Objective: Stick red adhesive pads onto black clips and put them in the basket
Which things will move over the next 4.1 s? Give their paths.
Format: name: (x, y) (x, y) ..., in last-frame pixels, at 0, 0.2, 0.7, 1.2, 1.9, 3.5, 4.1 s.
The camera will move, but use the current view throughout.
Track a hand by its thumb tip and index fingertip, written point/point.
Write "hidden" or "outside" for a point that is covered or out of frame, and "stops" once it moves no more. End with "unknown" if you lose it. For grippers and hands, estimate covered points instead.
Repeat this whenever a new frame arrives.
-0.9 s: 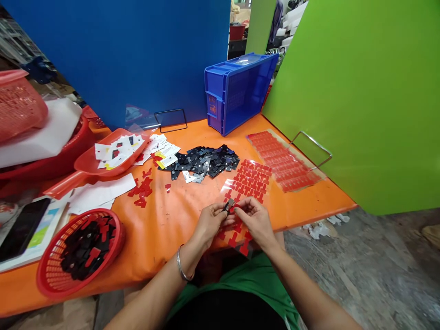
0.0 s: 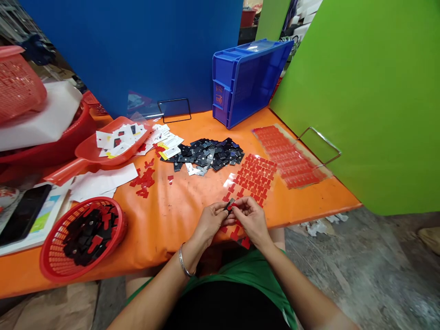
black clip: (230, 204) (229, 205) (230, 205) (228, 205) (228, 206) (92, 205) hidden
red adhesive pad: (231, 208) (231, 208) (230, 207) (230, 207) (230, 204) (96, 201) hidden
left hand: (232, 210)/(233, 206) (232, 211)/(233, 206) (231, 211)/(233, 205) (232, 209)/(232, 206) (232, 208)/(232, 207) (91, 210)/(92, 202) (163, 221)/(171, 214)
right hand: (232, 205)/(237, 206) (233, 205)/(237, 205) (233, 206)/(236, 205) (232, 206)/(235, 206) (235, 201)/(236, 204) (221, 202)/(222, 206) (191, 171)/(192, 170)

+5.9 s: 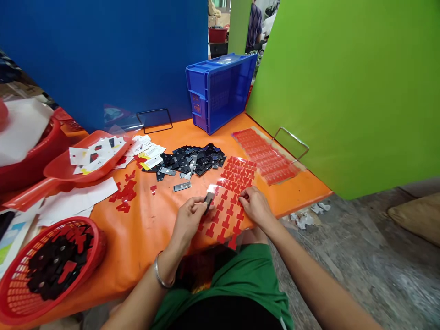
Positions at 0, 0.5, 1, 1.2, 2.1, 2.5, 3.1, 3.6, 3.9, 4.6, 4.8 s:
black clip: (208, 200) (228, 186) (228, 187) (226, 193) (213, 216) (212, 217) (212, 217) (213, 216) (213, 218) stops
red adhesive pad: hidden (240, 197) (244, 200) (245, 203) (215, 220) (214, 220) (214, 221) (215, 215) (215, 215) stops
left hand: (209, 201)/(206, 201) (227, 190)/(228, 190) (227, 189)/(227, 190) (226, 196)/(225, 195) (215, 223)/(216, 217) stops
right hand: (242, 196)/(242, 198) (242, 197)/(239, 200) (248, 195)/(249, 196) (246, 198)/(250, 198) (215, 217)/(220, 216) (215, 217)/(219, 217) (215, 217)/(219, 216) (220, 217)/(219, 217) (218, 213)/(219, 216) (216, 213)/(225, 196) (213, 212)/(216, 216)

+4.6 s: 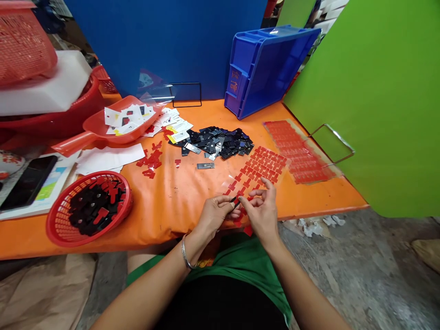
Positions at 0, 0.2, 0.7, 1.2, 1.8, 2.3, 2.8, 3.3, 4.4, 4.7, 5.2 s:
black clip: (236, 200) (234, 201) (224, 192) (77, 191) hidden hidden hidden hidden hidden hidden hidden
red adhesive pad: (238, 198) (236, 200) (226, 189) hidden hidden hidden hidden hidden hidden hidden hidden
black clip: (206, 166) (206, 166) (206, 166) (206, 166) (207, 197) (221, 191) (219, 191) (238, 165) (228, 196) stops
red adhesive pad: hidden hidden hidden hidden hidden hidden (251, 170) (251, 170) (235, 199) stops
left hand: (238, 203)/(238, 202) (238, 203)/(238, 202) (217, 191)/(222, 187) (87, 188)/(91, 180) (202, 199)/(206, 195) (228, 193)/(224, 195) (228, 190)/(225, 193) (242, 166)/(243, 166) (229, 203)/(232, 196) stops
right hand: (241, 197)/(252, 183) (240, 194)/(239, 199) (241, 192)/(241, 202) (217, 171)/(213, 171) (212, 197)/(206, 196) (261, 173)/(257, 175) (254, 170)/(252, 170) (254, 170)/(252, 169) (237, 196)/(240, 196) (235, 198)/(238, 198) (234, 198)/(236, 198)

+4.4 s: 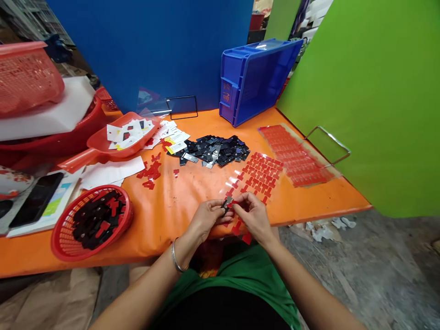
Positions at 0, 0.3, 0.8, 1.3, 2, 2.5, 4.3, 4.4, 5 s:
right hand: (234, 203)/(237, 203) (232, 206)/(235, 205) (231, 205)/(233, 205) (230, 205)/(233, 205) (233, 205)/(232, 204) (233, 200)/(234, 202) (224, 181)/(223, 185) (218, 171)/(218, 174) (214, 160)/(216, 157)

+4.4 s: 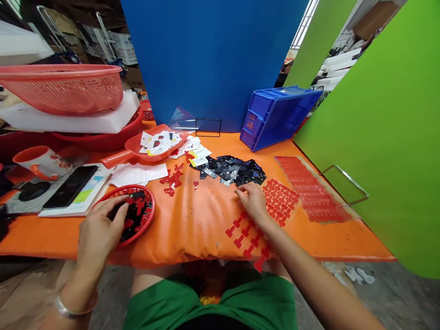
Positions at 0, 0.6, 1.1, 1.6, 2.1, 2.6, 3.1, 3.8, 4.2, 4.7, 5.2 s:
black clip: hidden (235, 176) (218, 182) (213, 206) (215, 211) (217, 207) (247, 203) (264, 191) (263, 192) (256, 218) (255, 220)
red adhesive pad: hidden hidden hidden hidden hidden hidden hidden (274, 204) (283, 206) (261, 220) (257, 223)
left hand: (128, 203)/(128, 196) (194, 217)/(198, 213) (203, 207)/(207, 208) (214, 209)/(215, 210) (214, 211)/(215, 212) (218, 210)/(217, 210) (251, 205)/(247, 207) (263, 194)/(264, 194) (263, 194)/(263, 194) (256, 225)/(258, 220) (256, 226)/(259, 221)
right hand: (238, 190)/(237, 192) (234, 178)/(235, 176) (225, 186)/(227, 186) (225, 208)/(221, 202) (224, 214)/(216, 205) (253, 207)/(251, 202) (274, 206)/(273, 207) (277, 207)/(273, 207) (285, 203)/(285, 206) (263, 217)/(267, 219) (259, 219)/(262, 220)

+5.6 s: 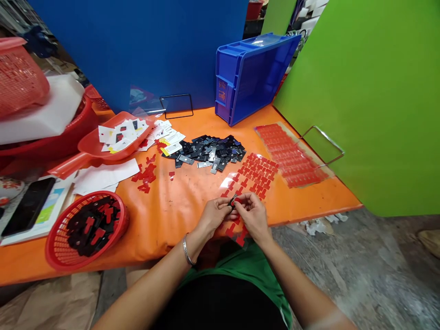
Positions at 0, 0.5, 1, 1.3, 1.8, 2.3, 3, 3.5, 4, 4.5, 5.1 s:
black clip: (232, 202) (231, 201) (234, 201) (233, 201) (234, 202) (232, 203) (80, 216) hidden hidden hidden hidden
red adhesive pad: (234, 204) (233, 202) (235, 200) (234, 200) (235, 201) (233, 202) (83, 214) hidden hidden hidden hidden
black clip: hidden hidden hidden hidden hidden hidden hidden (216, 166) (190, 192) (196, 198) (191, 198)
left hand: (234, 207)/(236, 201) (235, 204)/(235, 201) (234, 205)/(235, 203) (234, 205)/(234, 203) (235, 205)/(236, 204) (235, 205)/(235, 204) (84, 213)/(88, 206) (163, 206)/(170, 203) (190, 199)/(192, 195) (197, 201)/(198, 203) (188, 199)/(190, 198)
right hand: (235, 200)/(239, 200) (236, 201)/(237, 202) (240, 197)/(239, 199) (239, 197)/(239, 199) (237, 199)/(237, 202) (238, 197)/(239, 205) (231, 195)/(231, 199) (212, 168)/(216, 159) (196, 194)/(201, 194) (228, 198)/(226, 199) (204, 202)/(194, 192)

